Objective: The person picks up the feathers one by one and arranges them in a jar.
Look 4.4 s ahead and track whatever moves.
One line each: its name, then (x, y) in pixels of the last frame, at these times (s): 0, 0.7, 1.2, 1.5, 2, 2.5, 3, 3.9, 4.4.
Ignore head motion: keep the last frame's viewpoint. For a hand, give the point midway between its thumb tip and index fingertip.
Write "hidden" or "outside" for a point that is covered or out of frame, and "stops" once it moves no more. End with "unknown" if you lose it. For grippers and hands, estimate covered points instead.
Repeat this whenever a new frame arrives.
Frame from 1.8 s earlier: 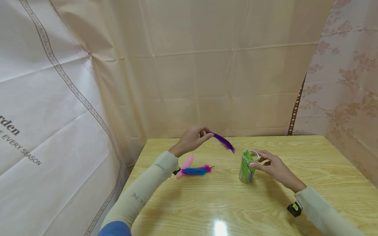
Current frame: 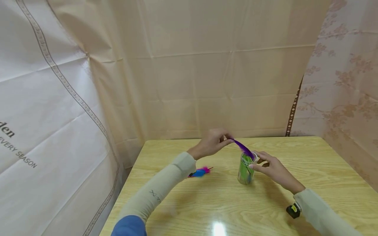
purple feather: (245, 149) (249, 155) (250, 158) stops
left hand: (234, 141) (242, 149) (245, 153) (248, 155) (250, 158) (246, 153) (232, 152) (203, 155) (191, 163)

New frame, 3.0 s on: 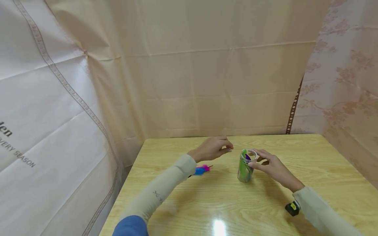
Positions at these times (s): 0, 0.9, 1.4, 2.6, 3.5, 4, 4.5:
left hand: (232, 151) (202, 154) (191, 161) (186, 171) (186, 169) (186, 164) (186, 164)

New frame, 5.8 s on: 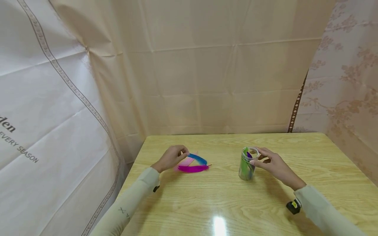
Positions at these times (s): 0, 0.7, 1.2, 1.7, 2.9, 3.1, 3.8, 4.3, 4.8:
blue feather: (199, 159) (201, 153) (204, 148) (209, 144) (224, 140) (227, 139) (235, 139) (241, 140) (246, 146)
left hand: (189, 155) (192, 147) (196, 142) (200, 139) (214, 134) (217, 133) (225, 132) (230, 133) (237, 137)

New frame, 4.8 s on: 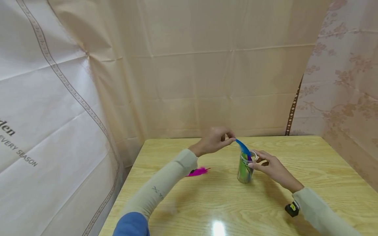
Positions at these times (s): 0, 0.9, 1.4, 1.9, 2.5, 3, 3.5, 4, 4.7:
blue feather: (245, 149) (249, 155) stops
left hand: (235, 140) (245, 149) (248, 153) (250, 156) (248, 152) (238, 149) (224, 150) (211, 150) (197, 159)

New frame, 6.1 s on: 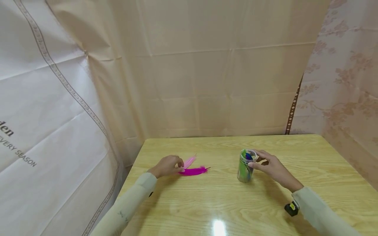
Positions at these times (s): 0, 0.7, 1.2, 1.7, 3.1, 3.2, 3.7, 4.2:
magenta feather: (193, 172) (192, 171) (193, 171) (194, 169) (193, 161) (193, 160) (198, 154) (202, 150)
left hand: (184, 169) (183, 172) (182, 173) (183, 167) (183, 155) (184, 154) (187, 149) (191, 145)

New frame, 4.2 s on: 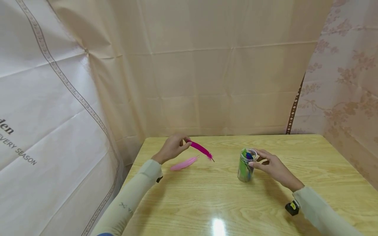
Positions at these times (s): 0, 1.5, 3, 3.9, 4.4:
magenta feather: (203, 149) (217, 138) (241, 143) (249, 152) (250, 154)
left hand: (191, 144) (205, 131) (228, 135) (242, 145) (247, 150)

